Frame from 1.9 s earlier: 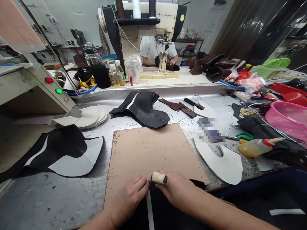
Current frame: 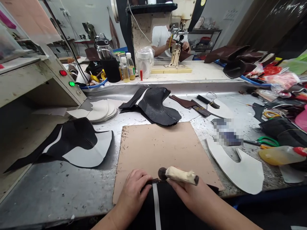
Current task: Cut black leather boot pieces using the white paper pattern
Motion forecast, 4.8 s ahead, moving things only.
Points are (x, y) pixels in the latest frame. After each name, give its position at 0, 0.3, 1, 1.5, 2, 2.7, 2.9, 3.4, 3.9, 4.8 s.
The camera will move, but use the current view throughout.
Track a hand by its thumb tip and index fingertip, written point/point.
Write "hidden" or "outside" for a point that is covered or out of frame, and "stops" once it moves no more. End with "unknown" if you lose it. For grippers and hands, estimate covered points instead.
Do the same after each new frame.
wooden-handled hammer with taped head: (178, 175) (177, 187) (177, 187) (173, 175) (169, 182) (167, 178) (162, 179) (177, 187) (177, 186) (167, 183)
black leather boot piece with white strip: (168, 210) (168, 207) (171, 210) (171, 212) (169, 212) (170, 215) (170, 219) (169, 213) (171, 212) (168, 215)
left hand: (149, 184)/(153, 181) (154, 175)/(153, 180) (155, 187)/(161, 183) (154, 188)/(160, 185) (150, 185)/(153, 183) (151, 188)/(153, 192) (151, 189)/(153, 192) (154, 182)/(155, 183) (156, 187)/(161, 187) (149, 186)/(152, 182)
right hand: (168, 181)/(166, 184) (173, 188)/(173, 194) (173, 186)/(174, 193) (170, 179)/(169, 184) (166, 181)/(166, 189) (163, 179)/(161, 184) (162, 178)/(162, 185) (173, 187)/(172, 192) (175, 185)/(174, 192) (166, 184)/(163, 190)

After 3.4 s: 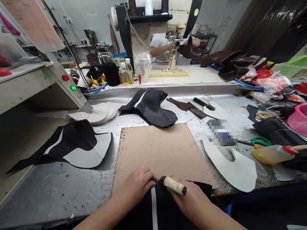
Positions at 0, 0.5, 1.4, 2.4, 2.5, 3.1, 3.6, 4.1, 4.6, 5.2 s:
wooden-handled hammer with taped head: (173, 186) (173, 185) (164, 182) (154, 179) (152, 176) (157, 188) (259, 159) (193, 139) (186, 126) (186, 126)
black leather boot piece with white strip: (165, 211) (166, 208) (164, 212) (164, 218) (164, 218) (164, 217) (151, 179) (139, 134) (152, 141) (150, 136)
white U-shaped pattern piece: (237, 172) (237, 172) (237, 172) (237, 172) (237, 172) (237, 172) (237, 172) (237, 172) (237, 172) (241, 159)
left hand: (151, 182)/(153, 182) (153, 185)/(158, 186) (147, 185)/(149, 181) (146, 187)/(145, 189) (145, 186)/(141, 190) (145, 187)/(138, 188) (115, 141)/(113, 139) (172, 146)/(170, 134) (168, 169)/(175, 161) (223, 190)/(227, 184)
right hand: (169, 185)/(168, 190) (171, 184)/(170, 190) (162, 183)/(160, 188) (154, 176)/(153, 181) (152, 179)/(152, 186) (157, 181)/(155, 188) (217, 154)/(214, 150) (194, 140)/(193, 137) (220, 162)/(217, 157) (230, 168)/(225, 168)

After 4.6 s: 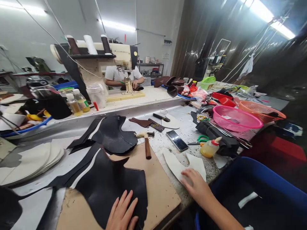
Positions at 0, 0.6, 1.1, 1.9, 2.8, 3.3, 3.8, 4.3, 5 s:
white U-shaped pattern piece: (185, 171) (187, 172) (169, 185) (127, 213) (125, 225) (126, 223) (125, 212) (116, 213) (128, 227)
left hand: (133, 214)/(138, 198) (184, 215)/(187, 204) outside/(195, 182) (120, 211)/(120, 217) (96, 204)/(91, 215) (95, 205)/(93, 212) outside/(135, 211) outside/(142, 218) outside/(127, 218)
right hand: (182, 177)/(180, 172) (191, 181)/(188, 181) unknown

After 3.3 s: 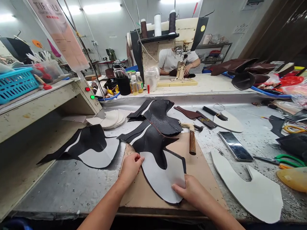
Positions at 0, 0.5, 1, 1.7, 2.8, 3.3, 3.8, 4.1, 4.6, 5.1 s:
black leather boot piece with white strip: (153, 144) (153, 144) (153, 144) (153, 144) (153, 144) (163, 147) (156, 149) (152, 150) stops
white U-shaped pattern piece: (165, 181) (167, 172) (162, 168) (170, 182) (182, 180) (192, 185) (170, 189) (169, 190) (170, 193) (169, 194)
clear plastic backing film: hidden hidden hidden hidden hidden (158, 165) (171, 178) (180, 187) (198, 186) (245, 158)
left hand: (143, 157)/(141, 160) (164, 187)/(173, 177) (171, 194)/(179, 185) (158, 188)/(168, 178) (146, 156)/(143, 156) (158, 161)/(151, 171) (146, 157)/(141, 168) (140, 164)/(139, 168) (158, 194)/(157, 173) (159, 196)/(157, 174)
right hand: (174, 184)/(174, 184) (177, 170)/(176, 171) (172, 155)/(167, 153) (167, 196)/(167, 175) (188, 185)/(183, 183) (162, 166)/(159, 168) (179, 185)/(179, 190) (179, 196)/(178, 177) (212, 180)/(212, 183) (263, 173)/(267, 183)

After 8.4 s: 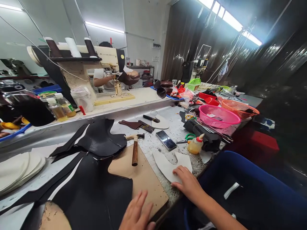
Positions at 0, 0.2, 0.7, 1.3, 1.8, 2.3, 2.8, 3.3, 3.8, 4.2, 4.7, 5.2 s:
white U-shaped pattern piece: (173, 169) (173, 169) (198, 145) outside outside outside outside outside outside outside (96, 228) outside
right hand: (175, 182)/(173, 176) (175, 177)/(172, 179) (187, 165)/(183, 166) (107, 227)/(109, 226) outside unknown

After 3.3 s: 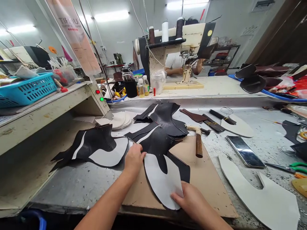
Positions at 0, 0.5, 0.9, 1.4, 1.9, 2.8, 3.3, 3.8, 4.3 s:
black leather boot piece with white strip: (159, 144) (159, 144) (159, 144) (159, 144) (159, 144) (161, 145) (166, 151) (168, 152) (168, 154)
white U-shaped pattern piece: (166, 185) (164, 177) (163, 176) (163, 174) (166, 178) (167, 185) (180, 195) (179, 200) (175, 199)
left hand: (147, 156)/(146, 157) (163, 185)/(176, 175) (188, 186)/(186, 163) (189, 180)/(186, 161) (196, 222)/(195, 180) (149, 140)/(148, 138) (154, 160)/(151, 170) (155, 164)/(153, 175) (154, 162)/(151, 172)
right hand: (175, 194)/(175, 193) (188, 169)/(191, 174) (188, 168)/(191, 172) (191, 164)/(191, 168) (179, 156)/(179, 162) (169, 209)/(158, 196) (161, 171)/(157, 173) (158, 169)/(154, 172) (168, 185)/(165, 188)

